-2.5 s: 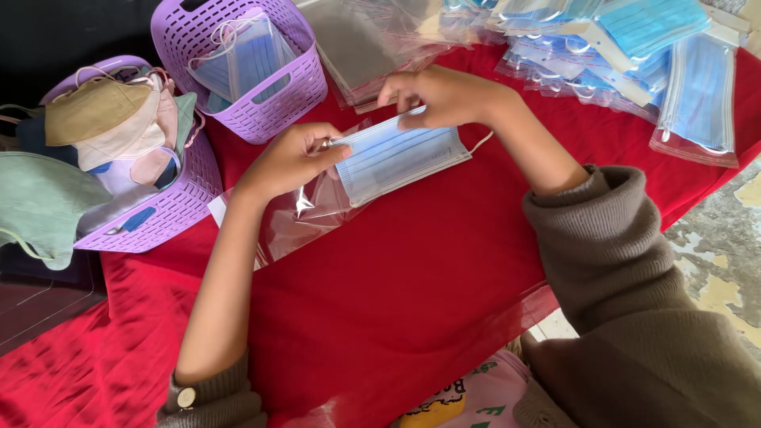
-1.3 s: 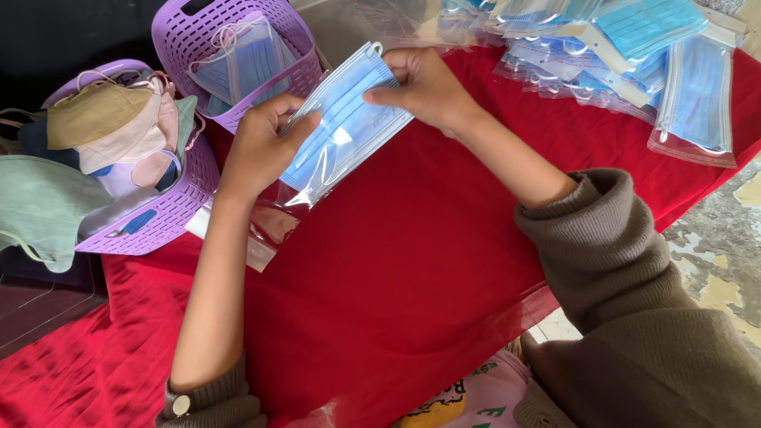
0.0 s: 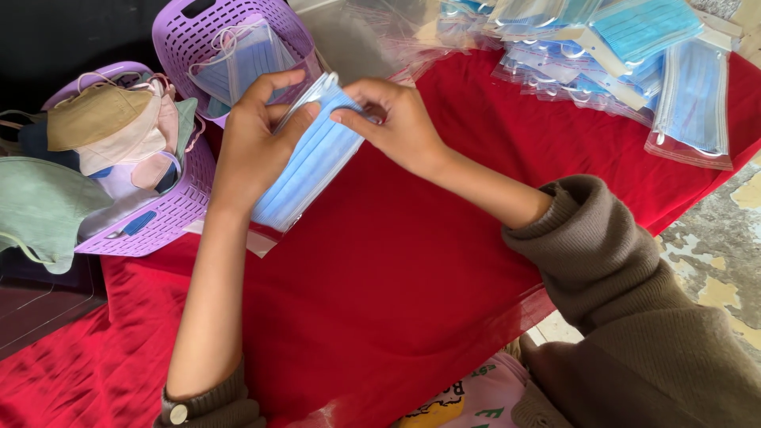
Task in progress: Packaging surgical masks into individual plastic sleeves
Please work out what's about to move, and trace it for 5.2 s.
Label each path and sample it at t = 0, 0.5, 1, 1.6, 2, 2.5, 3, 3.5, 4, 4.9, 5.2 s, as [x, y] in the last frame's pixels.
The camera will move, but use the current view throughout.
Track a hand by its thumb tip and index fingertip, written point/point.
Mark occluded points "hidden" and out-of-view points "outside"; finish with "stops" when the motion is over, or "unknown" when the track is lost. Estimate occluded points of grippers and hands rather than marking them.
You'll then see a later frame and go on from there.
blue surgical mask: [304, 157] [312, 162] [392, 185] [404, 184] [410, 138] outside [625, 5] outside stops
clear plastic sleeve: [297, 166] [305, 170] [386, 194] [398, 192] [402, 141] outside [626, 2] outside stops
blue surgical mask: [244, 64] [244, 64] [244, 64] [244, 64] [244, 64] [244, 64] [244, 64] [244, 64] [261, 60] outside [332, 116]
left hand: [316, 104]/[310, 79] [326, 105]/[302, 64] [371, 187]/[369, 173] [371, 226]/[372, 196] [318, 157]/[300, 175] [308, 156]/[303, 172] [310, 155]/[304, 172] [309, 160]/[308, 168] [254, 61]/[240, 74] outside [292, 124]/[296, 101]
right hand: [334, 114]/[331, 108] [337, 111]/[333, 94] [387, 134]/[383, 137] [402, 138]/[388, 132] [441, 101]/[436, 98] [644, 8]/outside outside [374, 144]/[352, 133] [375, 144]/[355, 134] [386, 99]/[375, 72] [392, 93]/[384, 86]

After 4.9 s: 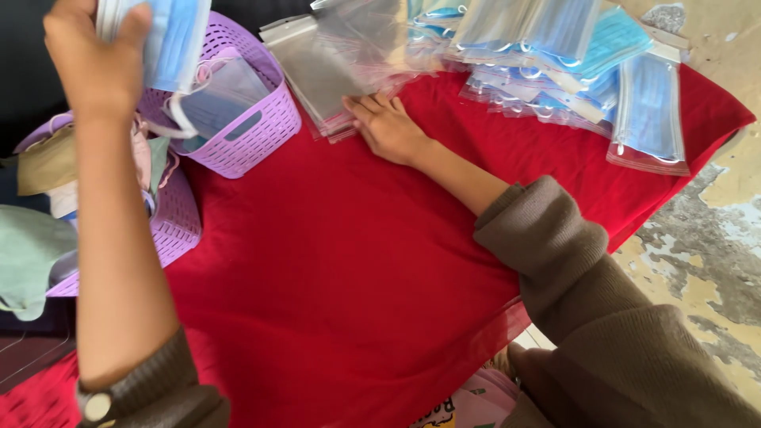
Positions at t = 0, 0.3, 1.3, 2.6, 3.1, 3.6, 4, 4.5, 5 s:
blue surgical mask: [164, 36] [291, 150] [355, 239] [355, 239] [355, 239] [355, 239] [355, 239] [362, 239] [379, 214]
clear plastic sleeve: [315, 77] [315, 77] [305, 82] [222, 170] [227, 241] [213, 233] [232, 230] [136, 163] [195, 271]
left hand: [146, 9]/[123, 30] [256, 158]/[259, 135] [324, 166]/[329, 157] [312, 145]/[316, 150] [289, 145]/[308, 142] [290, 147]/[292, 149] [291, 165]/[287, 153] [148, 123]/[130, 128] [305, 232]/[306, 221]
right hand: [355, 124]/[343, 98] [363, 117]/[355, 110] [352, 117]/[348, 102] [329, 46]/[304, 69] [323, 130]/[276, 82] [310, 139]/[279, 122] [321, 146]/[307, 154] [322, 218]/[315, 193] [353, 168]/[344, 164]

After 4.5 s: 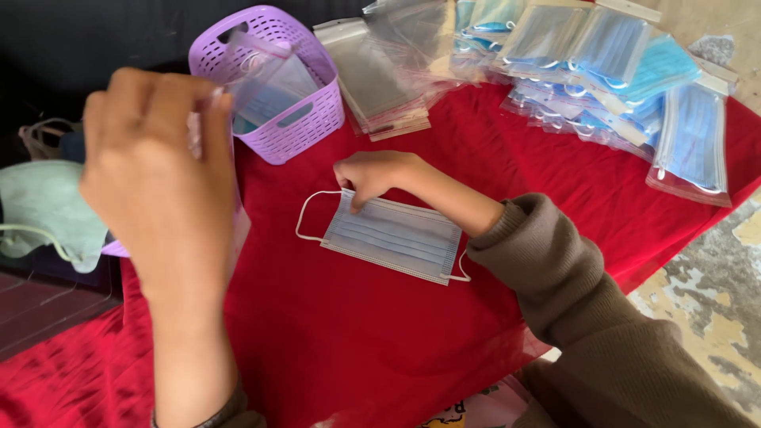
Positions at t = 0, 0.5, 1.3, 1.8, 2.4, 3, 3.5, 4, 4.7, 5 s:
blue surgical mask: [392, 237] [423, 211] [446, 166] [416, 166] [415, 187] [410, 195] stops
clear plastic sleeve: [244, 131] [302, 227] [318, 236] [318, 229] [311, 226] stops
left hand: [224, 102]/[211, 104] [340, 224]/[341, 213] [359, 214]/[346, 187] [356, 198]/[352, 196] [350, 185]/[351, 188] [351, 189]/[356, 180] stops
right hand: [353, 213]/[348, 188] [396, 166]/[387, 161] [416, 122]/[416, 116] [376, 152]/[369, 140] [374, 175]/[351, 128] [368, 184]/[348, 138] [364, 185]/[349, 142] [363, 165]/[357, 157] [363, 169]/[358, 160] [358, 178]/[355, 165]

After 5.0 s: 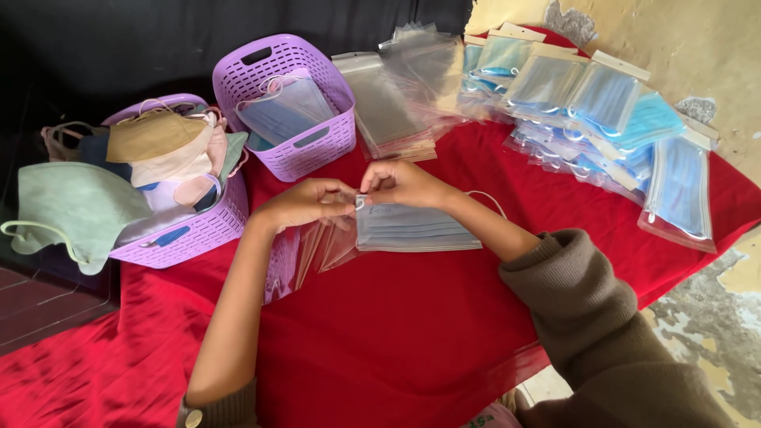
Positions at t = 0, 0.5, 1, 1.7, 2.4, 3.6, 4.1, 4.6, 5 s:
blue surgical mask: [416, 225] [415, 219] [399, 212] [381, 150] [371, 148] [364, 175] [401, 192] [409, 214] [407, 230]
clear plastic sleeve: [313, 250] [316, 247] [316, 242] [323, 204] [329, 190] [360, 184] [396, 200] [402, 221] [397, 237]
left hand: [355, 211]/[361, 200] [355, 205]/[361, 195] [356, 200]/[359, 189] [348, 168]/[344, 144] [344, 162]/[342, 151] [369, 138]/[359, 105] [351, 145]/[314, 93] [393, 243]/[380, 188] [385, 262]/[386, 201]
right hand: [365, 203]/[362, 190] [377, 189]/[362, 159] [392, 181]/[373, 135] [408, 126]/[406, 111] [399, 121]/[405, 95] [377, 146]/[367, 127] [423, 122]/[435, 105] [416, 170]/[392, 164] [407, 194]/[400, 190]

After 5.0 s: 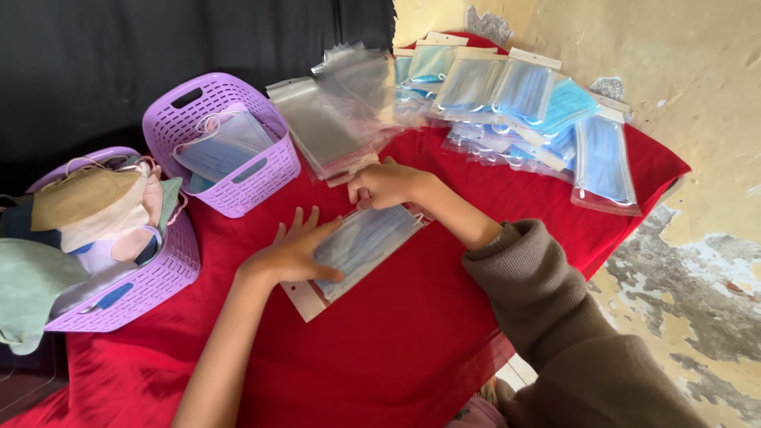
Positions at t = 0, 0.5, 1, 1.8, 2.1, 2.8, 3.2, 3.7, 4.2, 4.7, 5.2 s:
blue surgical mask: [363, 244] [391, 166] [514, 86] stops
clear plastic sleeve: [354, 252] [385, 165] [514, 83] stops
blue surgical mask: [224, 147] [224, 147] [224, 147] [224, 147] [224, 147] [243, 142] [194, 102] [348, 220] [368, 267] [374, 282] [374, 282]
clear plastic sleeve: hidden hidden hidden hidden hidden hidden [328, 124] [328, 124] [329, 136] [347, 178] [343, 171]
left hand: [348, 279]/[341, 219] [313, 243]/[283, 202] [315, 251]/[294, 211] [261, 185]/[273, 181] [209, 167]/[227, 157] [230, 172]/[229, 163] [176, 102]/[164, 109] [304, 236]/[325, 230] [336, 284]/[338, 287] [315, 180]/[309, 154] [323, 230]/[318, 214]
right hand: [362, 208]/[355, 205] [421, 148]/[411, 143] [519, 105]/[527, 104] [364, 256]/[379, 259] [365, 255]/[379, 259] [356, 224]/[355, 233] [350, 179]/[341, 165] [353, 170]/[358, 164] [357, 161]/[360, 157] [339, 141]/[341, 146] [344, 224]/[336, 209]

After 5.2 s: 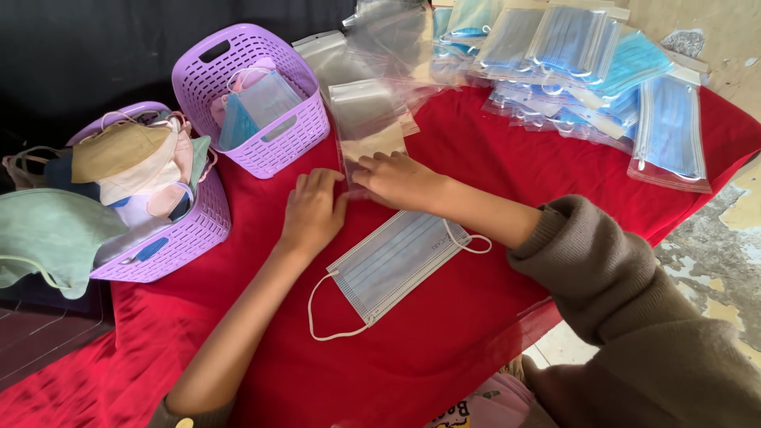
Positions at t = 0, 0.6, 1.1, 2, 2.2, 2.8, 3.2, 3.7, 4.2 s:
blue surgical mask: [397, 258] [397, 258] [397, 258] [397, 258] [397, 258] [397, 258] [397, 258] [398, 262] [383, 195]
clear plastic sleeve: [369, 137] [354, 106] [359, 107] [358, 106] [348, 126] [337, 216] [296, 187] [297, 153] [292, 194]
left hand: [346, 198]/[341, 181] [373, 163]/[359, 134] [362, 165]/[358, 151] [356, 122]/[300, 73] [360, 136]/[313, 51] [325, 187]/[344, 163] [270, 164]/[287, 156] [275, 138]/[288, 142] [283, 170]/[301, 179]
right hand: [368, 193]/[359, 177] [361, 155]/[364, 137] [379, 133]/[381, 132] [372, 95]/[361, 99] [359, 116]/[349, 122] [351, 148]/[343, 169] [359, 198]/[344, 199] [356, 275]/[348, 256] [345, 176]/[320, 167]

